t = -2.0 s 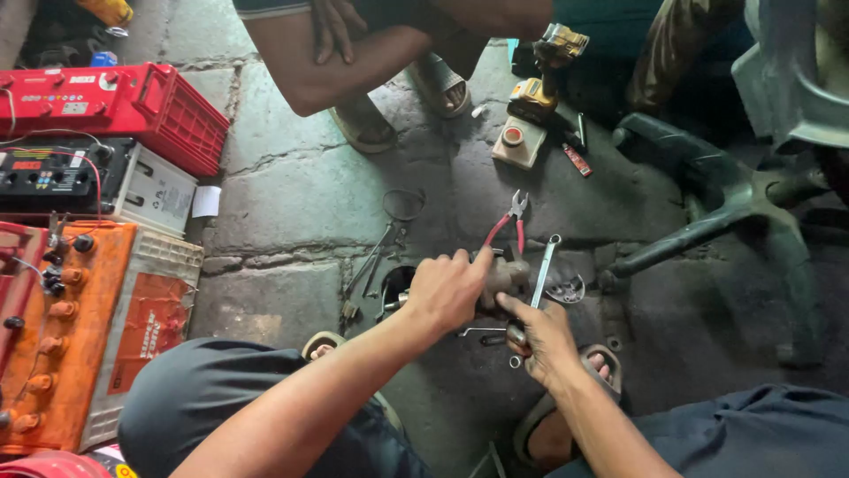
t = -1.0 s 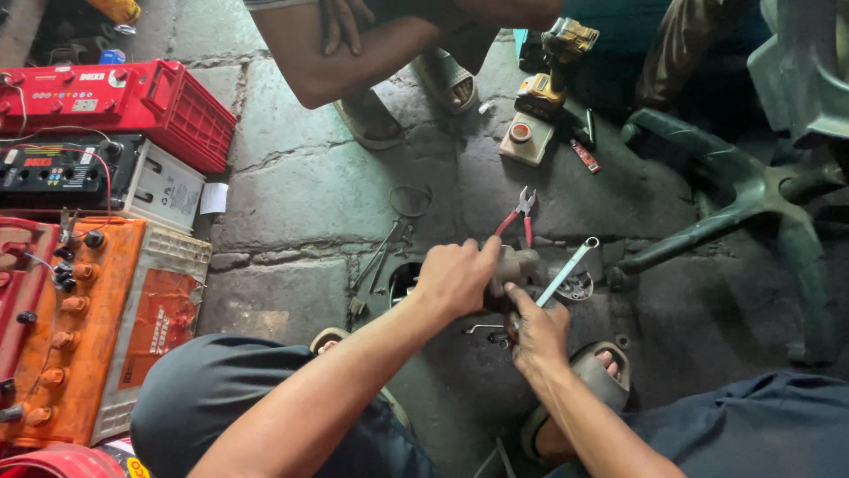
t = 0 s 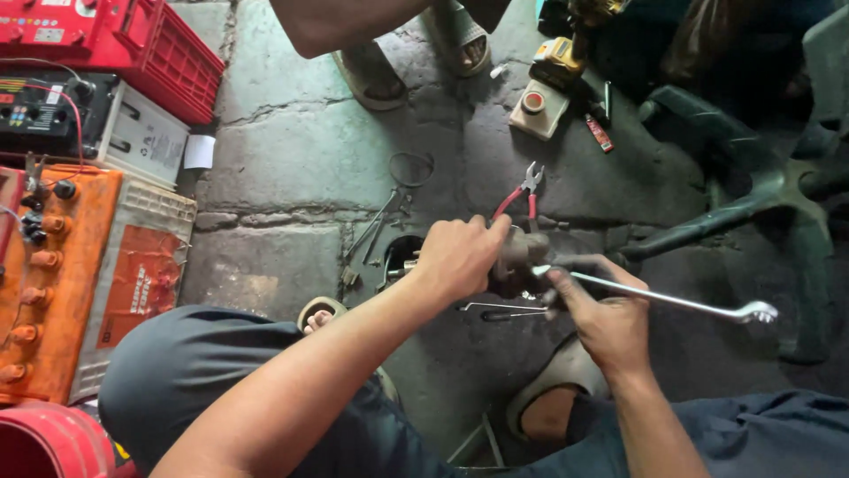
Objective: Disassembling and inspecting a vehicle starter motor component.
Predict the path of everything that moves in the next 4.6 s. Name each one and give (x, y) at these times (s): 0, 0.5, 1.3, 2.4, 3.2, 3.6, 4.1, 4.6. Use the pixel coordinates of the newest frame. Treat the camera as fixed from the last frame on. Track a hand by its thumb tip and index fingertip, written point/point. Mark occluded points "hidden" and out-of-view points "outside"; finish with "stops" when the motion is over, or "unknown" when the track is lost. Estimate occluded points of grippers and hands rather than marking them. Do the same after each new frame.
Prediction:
long silver ring spanner: (653, 295) (587, 249) (577, 264) (526, 336) (583, 213) (539, 345) (606, 269) (556, 193)
left hand: (477, 265)/(494, 229) (479, 266)/(494, 229) (518, 270)/(490, 222) (509, 269)/(473, 228) stops
right hand: (552, 270)/(552, 266) (532, 259)/(530, 247) (525, 259)/(522, 263) (514, 330)/(518, 319) (551, 202)/(541, 244) (522, 336)/(532, 320) (561, 250)/(573, 289) (527, 189)/(517, 234)

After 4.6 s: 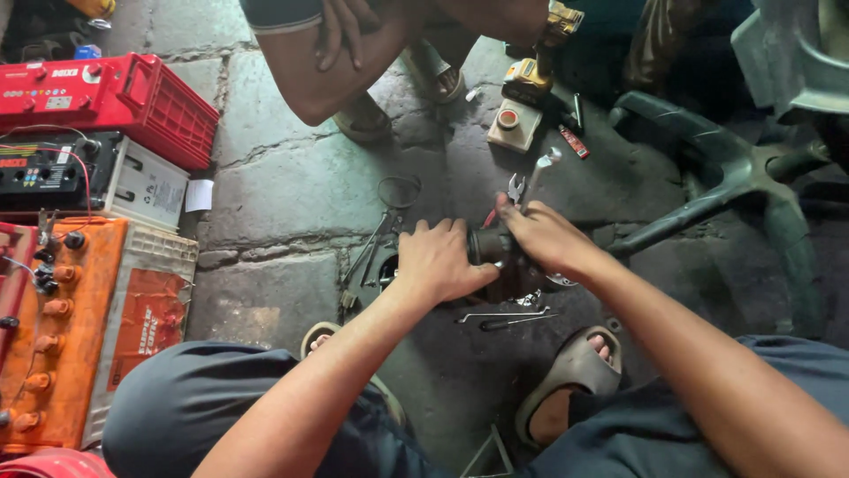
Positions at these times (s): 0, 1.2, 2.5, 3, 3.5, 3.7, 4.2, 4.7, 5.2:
long silver ring spanner: (527, 199) (545, 227) (529, 272) (531, 271) (566, 285) (540, 212) (517, 204) (530, 214) (533, 329)
left hand: (491, 271)/(457, 236) (466, 282)/(455, 240) (449, 268)/(455, 237) (453, 273)/(457, 236) (452, 273)/(456, 237) (455, 276)/(458, 238) (487, 291)/(456, 239) (465, 286)/(455, 241) (459, 279)/(456, 239)
right hand: (498, 198)/(497, 241) (508, 213)/(523, 255) (493, 282)/(508, 278) (499, 276)/(511, 281) (518, 271)/(517, 269) (526, 241)/(508, 239) (486, 231)/(496, 251) (496, 237)/(500, 257) (504, 287)/(501, 273)

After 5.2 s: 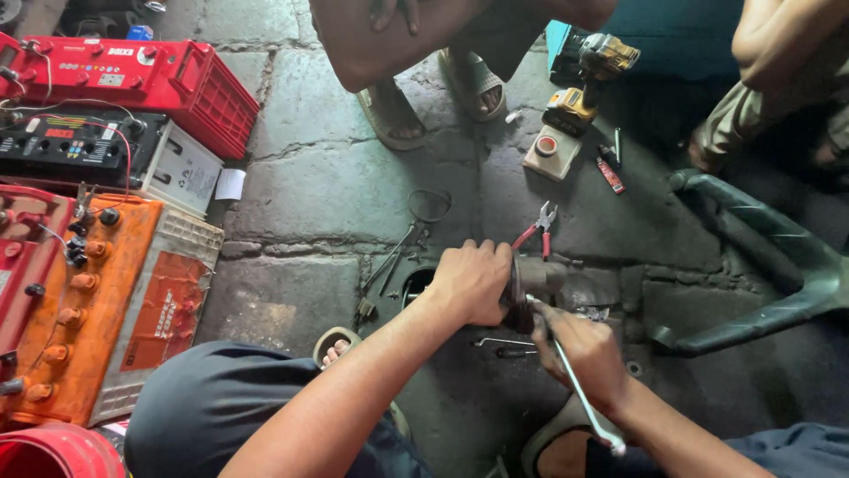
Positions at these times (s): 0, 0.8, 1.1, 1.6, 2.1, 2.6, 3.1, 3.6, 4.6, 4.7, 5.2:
long silver ring spanner: (568, 369) (583, 333) (611, 286) (570, 242) (575, 347) (607, 327) (559, 248) (555, 384) (571, 246) (564, 239) (549, 360)
left hand: (492, 304)/(495, 263) (492, 309)/(494, 263) (521, 308)/(493, 262) (529, 304)/(495, 261) stops
right hand: (541, 321)/(540, 305) (550, 310)/(553, 298) (564, 291)/(557, 300) (545, 270)/(544, 280) (537, 322)/(546, 320) (550, 304)/(552, 317) (524, 251)/(543, 282) (525, 361)/(538, 343) (539, 244)/(540, 265) (536, 240)/(536, 261) (536, 355)/(542, 344)

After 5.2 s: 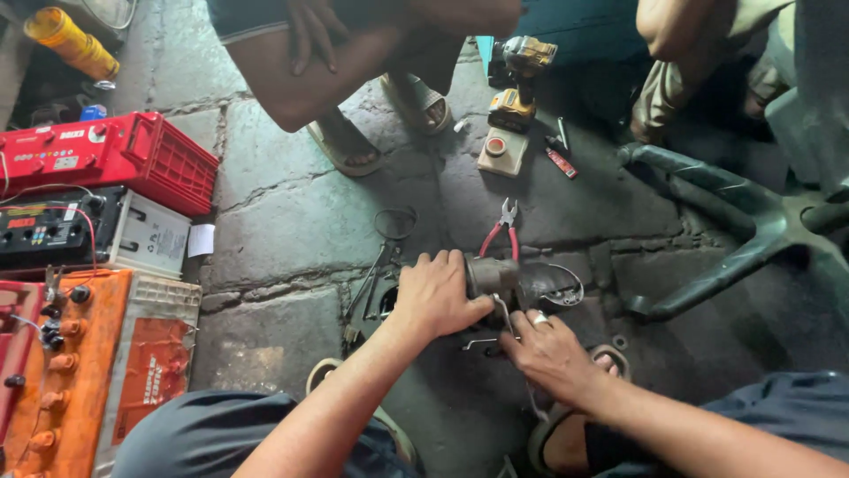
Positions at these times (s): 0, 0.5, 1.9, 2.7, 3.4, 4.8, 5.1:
long silver ring spanner: (520, 356) (552, 311) (530, 311) (531, 310) (532, 308) (532, 309) (543, 308)
left hand: (487, 301)/(452, 269) (449, 308)/(449, 273) (447, 304)/(446, 282) stops
right hand: (508, 354)/(511, 342) (523, 317)/(521, 326) (493, 304)/(501, 312) (495, 304)/(500, 311) (493, 303)/(499, 313) (494, 304)/(498, 309) (508, 302)/(511, 315)

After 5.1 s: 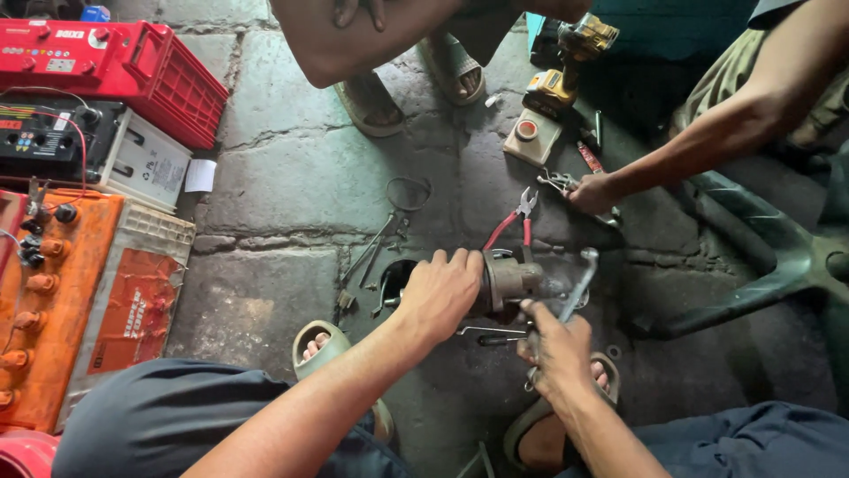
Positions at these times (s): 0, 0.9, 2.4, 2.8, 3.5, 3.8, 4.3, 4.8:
long silver ring spanner: (564, 317) (574, 353) (625, 330) (622, 331) (700, 401) (675, 411) (658, 414) (650, 422)
short silver hex bolt: hidden (511, 343) (578, 311) (573, 320) (612, 424) (601, 440) (575, 477) outside
left hand: (459, 291)/(467, 267) (466, 305)/(473, 258) (471, 301)/(476, 257) (470, 302)/(477, 255) stops
right hand: (526, 303)/(527, 318) (534, 352)/(518, 344) (599, 316)/(579, 299) (589, 330)/(574, 300) (633, 437)/(627, 388) (627, 450)/(609, 402) (594, 468)/(587, 434) outside/(576, 438)

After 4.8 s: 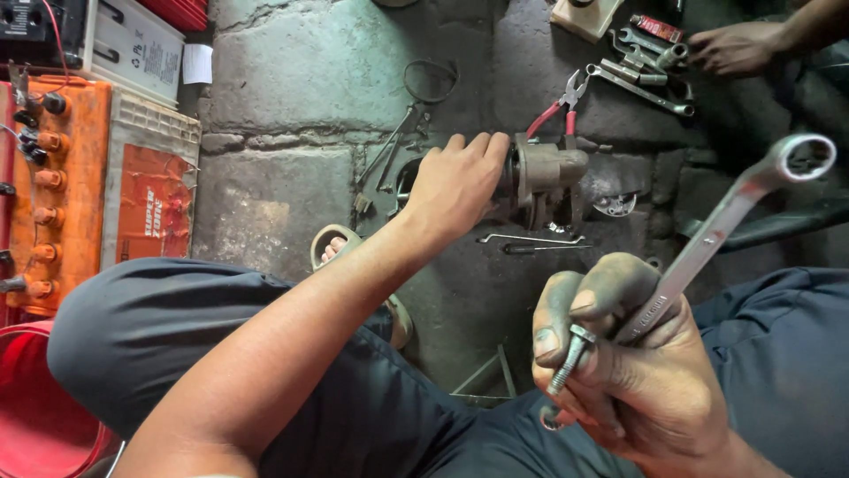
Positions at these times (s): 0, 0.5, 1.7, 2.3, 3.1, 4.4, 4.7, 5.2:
grey metal starter motor: (513, 179) (514, 182) (514, 182) (512, 183) (507, 193) (493, 181) (493, 190) (499, 187)
long silver ring spanner: (670, 289) (678, 291) (660, 289) (655, 285) (474, 316) (540, 289) (651, 188) (559, 139)
left hand: (487, 201)/(496, 147) (481, 182)/(497, 145) (482, 191)/(495, 146) (480, 186)/(493, 149) (481, 206)/(493, 147) (477, 198)/(481, 145) (475, 203)/(474, 158) (479, 218)/(476, 171)
right hand: (595, 351)/(583, 309) (598, 350)/(591, 318) (610, 353)/(581, 314) (617, 350)/(577, 299) (471, 330)/(476, 319) (523, 290)/(546, 294) (609, 178)/(593, 199) (536, 156)/(536, 161)

